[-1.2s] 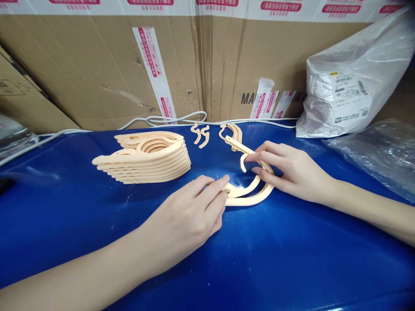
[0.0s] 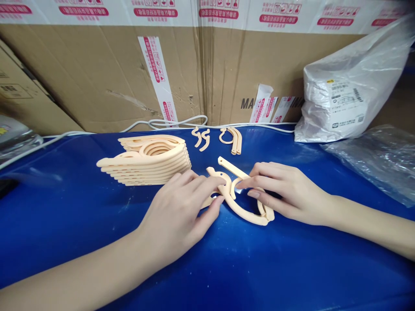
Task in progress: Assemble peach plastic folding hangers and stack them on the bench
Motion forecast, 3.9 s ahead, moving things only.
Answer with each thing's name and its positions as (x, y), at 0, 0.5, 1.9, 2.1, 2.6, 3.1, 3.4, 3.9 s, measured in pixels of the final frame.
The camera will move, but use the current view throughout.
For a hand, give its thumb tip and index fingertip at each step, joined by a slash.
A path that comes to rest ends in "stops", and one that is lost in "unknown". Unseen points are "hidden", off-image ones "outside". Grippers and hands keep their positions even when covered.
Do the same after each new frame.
peach folding hanger: (239, 192) (226, 200) (223, 185) (226, 185) (228, 184) (226, 183) (225, 182) (222, 180)
peach hanger end piece: hidden hidden (308, 164) (295, 166) (266, 171) (273, 172) (260, 171) (261, 176)
left hand: (218, 195)/(224, 187) (216, 193)/(211, 179) (212, 181)/(215, 182) (223, 186)/(222, 185) (229, 192)/(228, 192) (242, 198)/(233, 197) (242, 194)/(231, 194) (238, 189)/(231, 193)
right hand: (253, 195)/(238, 191) (247, 234)/(221, 194) (274, 144)/(269, 154) (265, 166)/(260, 166) (265, 176)/(242, 164) (260, 178)/(248, 168) (260, 173)/(243, 170) (256, 180)/(260, 189)

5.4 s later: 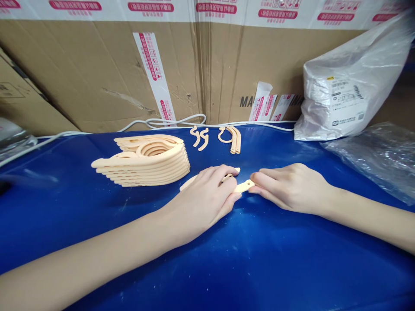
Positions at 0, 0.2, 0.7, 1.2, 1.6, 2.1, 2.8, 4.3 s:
peach folding hanger: (222, 186) (222, 186) (223, 188) (215, 195) (221, 199) (225, 212) (226, 201) (236, 196)
peach hanger end piece: hidden hidden (257, 188) (265, 198) (253, 201) (249, 219) hidden hidden
left hand: (237, 193)/(236, 193) (237, 194)/(235, 196) (238, 197)/(233, 199) (213, 190)/(223, 186) (218, 179)/(222, 170) (221, 183)/(223, 178) (227, 187)/(222, 180) (218, 203)/(239, 176)
right hand: (252, 190)/(262, 189) (252, 190)/(260, 185) (250, 191)/(262, 186) (260, 211)/(262, 214) (265, 209)/(259, 225) (260, 261)/(260, 233) (261, 217)/(244, 223) (260, 186)/(237, 187)

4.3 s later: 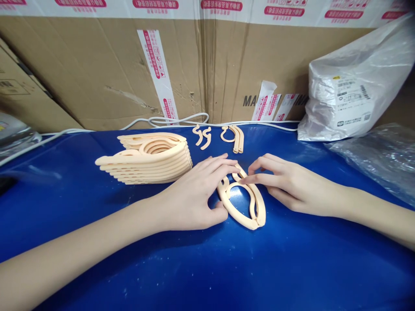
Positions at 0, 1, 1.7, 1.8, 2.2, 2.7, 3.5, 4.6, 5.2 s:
peach folding hanger: (241, 195) (247, 189) (251, 186) (252, 179) (137, 129) (146, 138) (148, 141) (144, 143) (144, 143)
peach hanger end piece: hidden (226, 198) (233, 199) (230, 190) hidden hidden hidden hidden hidden
left hand: (223, 202)/(244, 175) (242, 210)/(239, 171) (252, 215)/(251, 157) (250, 212)/(252, 143) (146, 146)/(145, 113) (152, 154)/(154, 124) (150, 155)/(154, 126) (104, 140)/(109, 119) (111, 136)/(114, 130)
right hand: (266, 185)/(242, 186) (264, 186)/(283, 195) (278, 153)/(279, 188) (281, 151)/(273, 184) (259, 180)/(252, 178) (258, 180)/(250, 176) stops

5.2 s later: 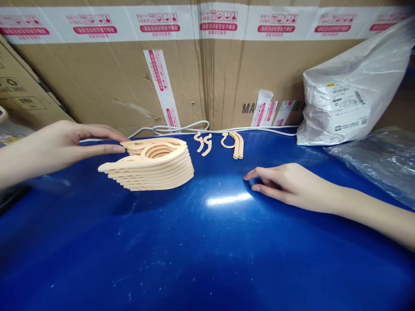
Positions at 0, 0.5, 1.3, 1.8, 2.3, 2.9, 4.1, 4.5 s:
peach hanger hook: (227, 141) (227, 141) (227, 141) (231, 141) (246, 186) (242, 193) (260, 153) (250, 171)
peach curved hanger arm: (237, 143) (237, 143) (237, 143) (241, 146) (258, 181) (267, 178) (270, 196) (266, 206)
peach curved hanger arm: (241, 143) (241, 143) (241, 143) (246, 146) (262, 178) (270, 176) (247, 176) (247, 176)
peach hanger end piece: (200, 142) (200, 142) (200, 142) (200, 140) (222, 161) (217, 165) stops
peach hanger end piece: (208, 145) (208, 145) (208, 145) (209, 139) (225, 165) (218, 171) stops
left hand: (121, 149)/(122, 142) (126, 142)/(124, 141) (223, 184)/(229, 169) (226, 155)/(224, 145) (215, 182)/(222, 179) (243, 218)/(246, 208) (246, 222)/(247, 209) (231, 202)/(232, 202)
right hand: (254, 187)/(245, 182) (255, 187)/(245, 182) (254, 160)/(252, 158) (235, 144)/(242, 138) (255, 188)/(258, 177) (261, 177)/(255, 166) (264, 165)/(265, 171) (255, 184)/(251, 188)

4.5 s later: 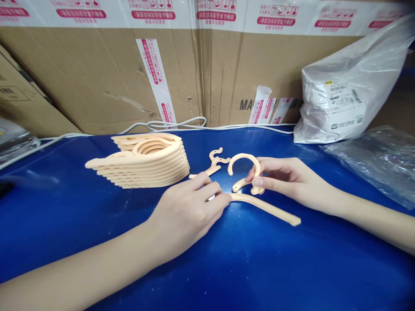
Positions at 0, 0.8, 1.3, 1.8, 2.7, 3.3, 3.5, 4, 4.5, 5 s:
peach hanger hook: (247, 168) (247, 172) (257, 162) (253, 167) (252, 170) (252, 168) (250, 170) (251, 169) (252, 169) (252, 177)
peach curved hanger arm: (263, 205) (221, 227) (219, 195) (221, 199) (216, 191) (220, 196) (219, 196) (216, 195) (215, 197) (204, 199)
left hand: (226, 201)/(227, 201) (248, 234)/(239, 225) (223, 199)/(233, 197) (220, 202)/(237, 197) (225, 199)/(234, 193) (230, 203)/(235, 201) (230, 203)/(236, 197) (225, 204)/(233, 197) (226, 203)/(232, 196) (232, 209)/(233, 205)
right hand: (251, 182)/(248, 186) (251, 189)/(254, 183) (254, 171)/(250, 155) (254, 175)/(243, 151) (250, 180)/(239, 154) (252, 176)/(239, 153) (250, 178)/(237, 156) (249, 179)/(240, 158) (248, 180)/(243, 151) (247, 193)/(243, 157)

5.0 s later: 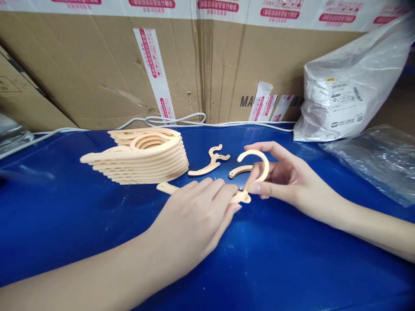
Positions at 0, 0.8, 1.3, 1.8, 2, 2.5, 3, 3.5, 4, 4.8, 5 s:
peach hanger hook: (256, 169) (214, 156) (225, 166) (221, 163) (223, 163) (225, 164) (224, 163) (226, 163) (227, 168) (227, 161) (230, 163)
peach curved hanger arm: (204, 194) (195, 208) (198, 220) (199, 218) (199, 219) (201, 220) (202, 216) (200, 217) (201, 217) (207, 212) (209, 212)
peach curved hanger arm: (244, 168) (250, 171) (252, 189) (252, 198) (251, 198) (252, 199) (252, 199) (254, 191) (253, 197) (254, 201) (255, 200)
left hand: (233, 204)/(235, 200) (224, 176)/(231, 181) (235, 180)/(242, 186) (234, 185)/(239, 187) (235, 188)/(241, 192) (237, 191)/(244, 196) (234, 192)/(241, 197) (235, 186)/(241, 190) (236, 188)/(237, 196) (239, 190)/(242, 203) (238, 191)/(238, 211)
right hand: (250, 187)/(245, 151) (256, 173)/(247, 175) (252, 197)/(245, 189) (253, 205)/(237, 192) (253, 206)/(238, 191) (253, 207)/(238, 191) (254, 208)/(239, 194) (256, 198)/(243, 185) (253, 205)/(240, 189) (254, 208)/(245, 210) (254, 207)/(246, 212)

